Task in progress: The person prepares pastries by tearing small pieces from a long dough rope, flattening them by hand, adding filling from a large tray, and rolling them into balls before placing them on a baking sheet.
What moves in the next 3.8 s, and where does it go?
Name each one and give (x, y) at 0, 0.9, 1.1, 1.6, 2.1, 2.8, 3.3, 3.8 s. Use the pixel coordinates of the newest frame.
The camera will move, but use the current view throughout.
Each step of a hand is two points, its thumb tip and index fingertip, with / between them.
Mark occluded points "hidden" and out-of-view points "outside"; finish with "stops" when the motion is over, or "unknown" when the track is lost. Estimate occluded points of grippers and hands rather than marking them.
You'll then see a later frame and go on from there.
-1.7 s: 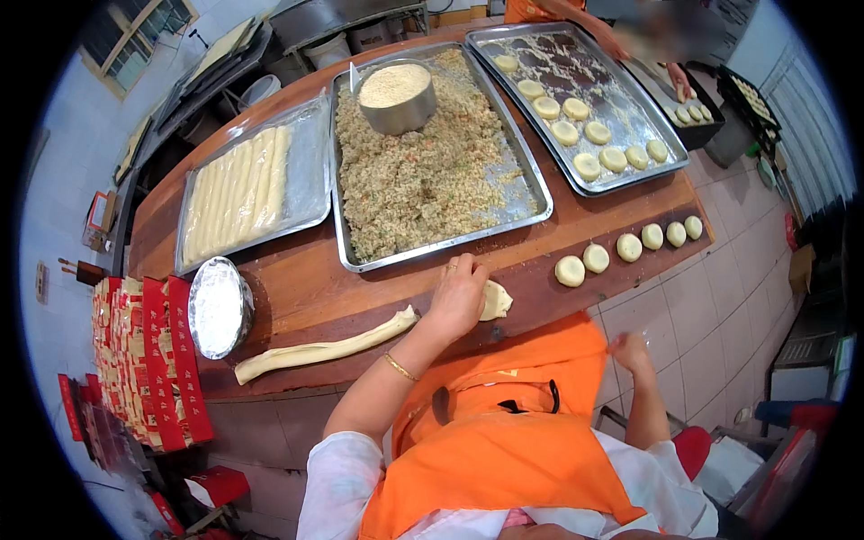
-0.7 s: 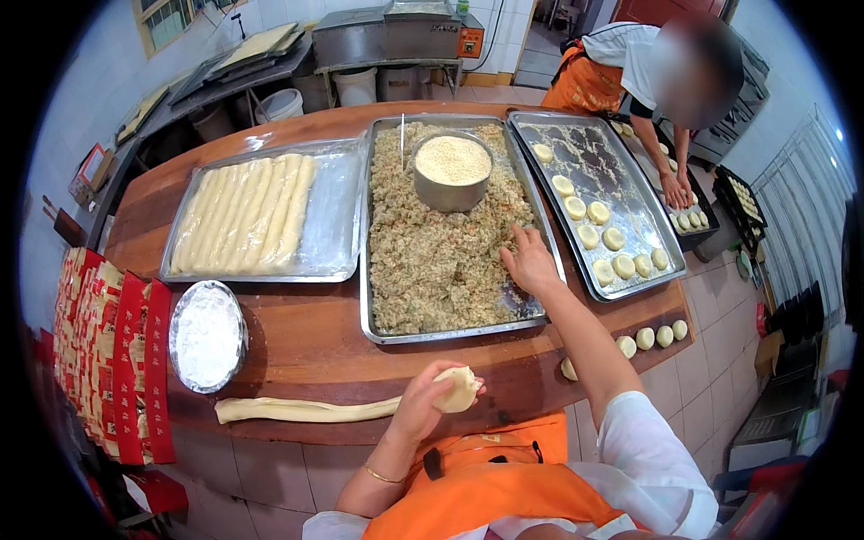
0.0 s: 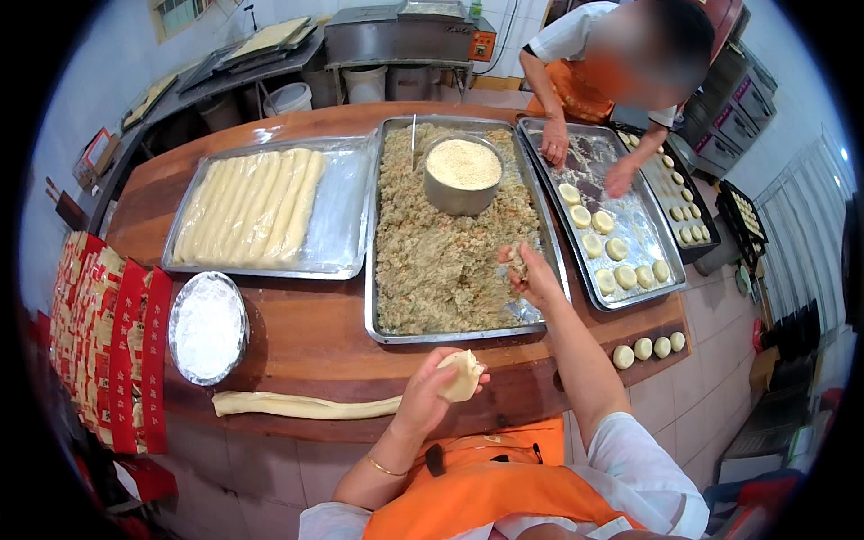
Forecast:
dough wrapper shaped into a pastry: (460, 375) (460, 363) (459, 362) (472, 307) (483, 282) (483, 296) (481, 301) (477, 277)
handful of brown filling: (516, 263) (522, 256) (525, 260) (507, 256) (488, 280) (491, 297) (483, 303) (477, 276)
left hand: (455, 367)/(465, 353) (454, 351)/(465, 338) (454, 349)/(464, 336) (468, 294)/(473, 286) (466, 269)/(479, 262) (463, 266)/(492, 269) (455, 267)/(471, 280) (454, 256)/(470, 258)
right hand: (518, 244)/(506, 251) (538, 230)/(518, 236) (536, 228)/(526, 254) (504, 259)/(505, 244) (491, 289)/(486, 270) (489, 294)/(490, 284) (481, 304)/(480, 262) (505, 273)/(504, 242)

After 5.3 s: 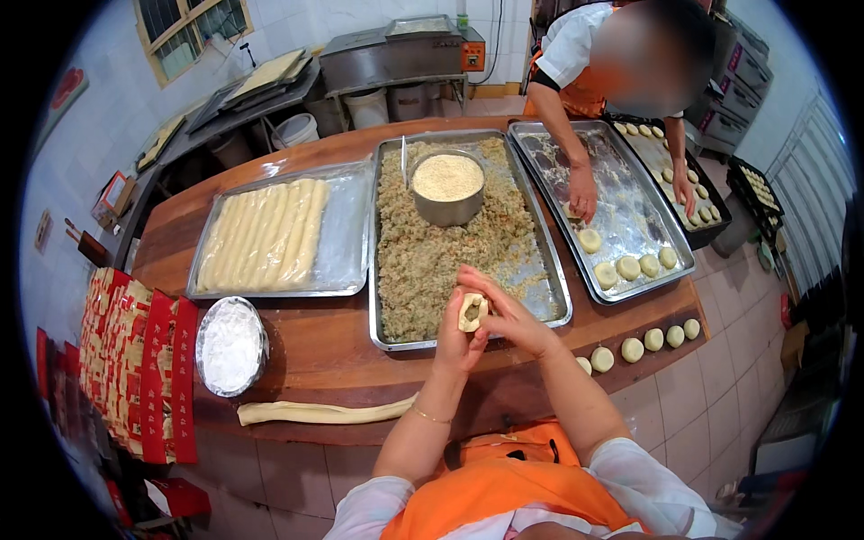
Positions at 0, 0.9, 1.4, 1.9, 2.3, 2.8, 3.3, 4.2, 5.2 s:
dough wrapper shaped into a pastry: (473, 312) (501, 305) (502, 308) (505, 312) (503, 317) (503, 312) (501, 316) (492, 321) (490, 323)
left hand: (451, 290)/(475, 286) (475, 292)/(502, 291) (477, 295)/(506, 295) (487, 302)/(507, 292) (490, 303)/(503, 295) (487, 307)/(512, 295) (486, 309)/(505, 295) (479, 305)/(495, 295) (477, 311)/(495, 298)
right hand: (473, 325)/(463, 279) (483, 295)/(468, 282) (491, 295)/(468, 289) (503, 295)/(470, 291) (504, 301)/(470, 295) (513, 294)/(471, 295) (512, 287)/(469, 294) (494, 309)/(499, 294) (509, 327)/(513, 320)

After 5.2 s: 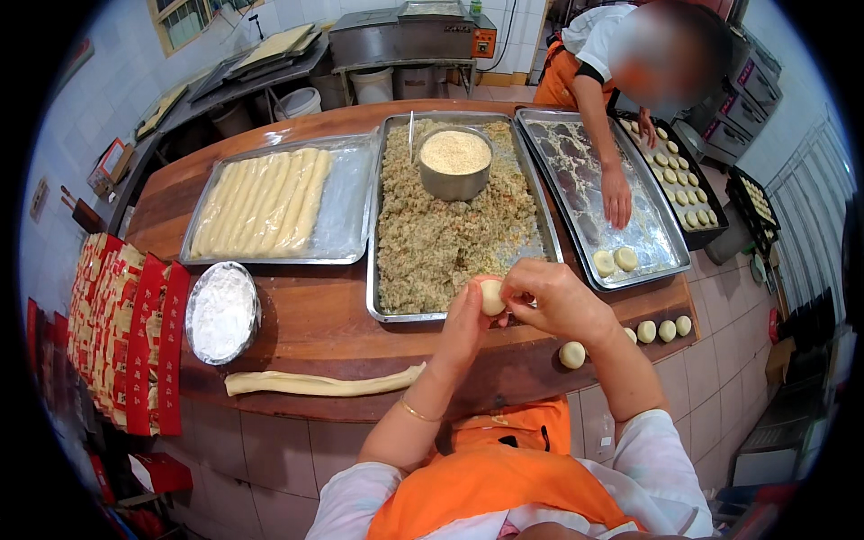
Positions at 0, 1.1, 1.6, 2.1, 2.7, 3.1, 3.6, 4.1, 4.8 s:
dough wrapper shaped into a pastry: (491, 297) (492, 345) (475, 375) (470, 379) (466, 381) (473, 379) (478, 380) (485, 362) (520, 364)
tiny dough scrap: hidden (564, 312) (542, 342) (526, 362) stops
left hand: (478, 285)/(496, 274) (507, 365)/(508, 333) (484, 376)/(486, 350) (496, 351)/(507, 320) (490, 354)/(506, 323) (488, 346)/(495, 320) (494, 359)/(502, 329) (463, 335)/(495, 345) (494, 342)/(513, 343)
right hand: (510, 302)/(515, 295) (543, 317)/(546, 311) (528, 374)/(525, 359) (559, 376)/(561, 365) (557, 376)/(558, 367) (556, 383)/(554, 376) (544, 385)/(541, 377) (518, 388)/(526, 358) (520, 376)/(533, 342)

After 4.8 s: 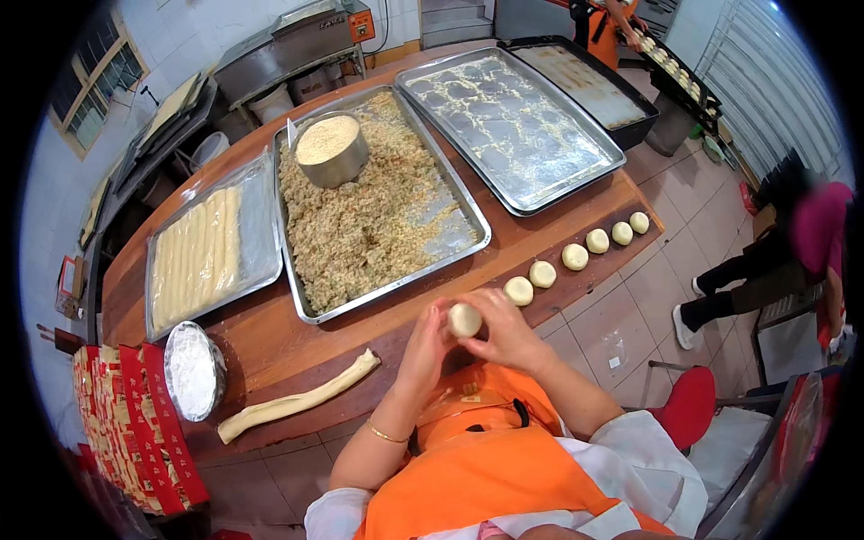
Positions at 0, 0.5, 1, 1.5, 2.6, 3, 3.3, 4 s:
dough wrapper shaped into a pastry: (464, 320) (515, 250) stops
dough wrapper shaped into a pastry: hidden hidden hidden hidden (384, 355) (401, 358) (404, 359) (417, 369)
left hand: (427, 306)/(451, 301) (394, 342)/(392, 327) (360, 391)/(349, 371) (355, 384)/(351, 370) (370, 375)/(358, 346) (386, 358)/(385, 348) (393, 358)/(391, 344) (434, 332)/(442, 296)
right hand: (467, 332)/(465, 293) (525, 252)/(528, 231) (395, 354)/(387, 343) (365, 382)/(369, 370) (384, 365)/(380, 356) (410, 349)/(411, 336) (469, 328)/(461, 320) (450, 296)/(446, 280)

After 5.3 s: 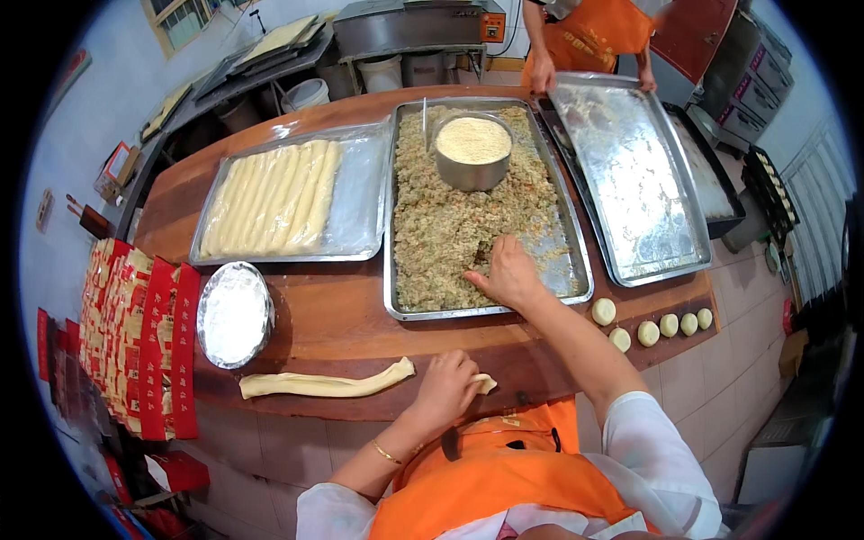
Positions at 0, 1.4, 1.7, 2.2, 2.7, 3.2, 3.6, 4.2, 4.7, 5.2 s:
dough wrapper shaped into a pastry: (481, 383) (471, 347) (470, 346) (476, 340) (476, 329) (486, 272) (491, 262) (495, 238) (489, 256) (485, 259)
handful of brown filling: (486, 256) (520, 235) (521, 234) (542, 234) (538, 233) (514, 230) (492, 258) (496, 244) hidden hidden
left hand: (475, 379)/(473, 369) (465, 337)/(476, 326) (464, 333)/(475, 324) (472, 326)/(482, 317) (471, 316)/(483, 310) (476, 258)/(485, 251) (473, 244)/(486, 238) (477, 214)/(502, 217) (464, 231)/(482, 234) (465, 242)/(479, 243)
right hand: (470, 274)/(500, 245) (514, 221)/(518, 242) (529, 208)/(517, 227) (552, 203)/(540, 229) (549, 201)/(535, 220) (510, 239)/(507, 218) (499, 257)/(493, 240) (495, 248)/(498, 233) (487, 259)/(482, 227) (486, 258)/(478, 229)

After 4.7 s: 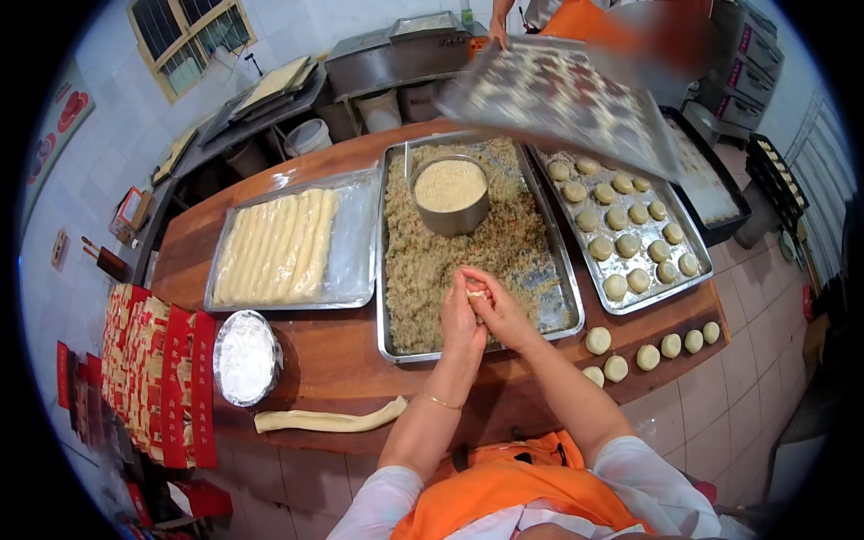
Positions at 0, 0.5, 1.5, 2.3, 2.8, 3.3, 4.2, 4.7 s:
dough wrapper shaped into a pastry: (477, 297) (471, 301) (469, 308) (465, 320) (487, 327) (492, 333) (486, 343) (491, 344)
left hand: (451, 274)/(470, 275) (454, 285)/(467, 285) (446, 279)/(466, 289) (440, 296)/(470, 294) (455, 308)/(494, 301) (461, 315)/(491, 300) (460, 329)/(486, 301) (487, 337)/(491, 313)
right hand: (473, 301)/(467, 270) (468, 302)/(460, 274) (470, 311)/(462, 274) (463, 340)/(451, 293) (466, 335)/(457, 305) (469, 327)/(452, 308) (477, 328)/(446, 325) (492, 326)/(453, 330)

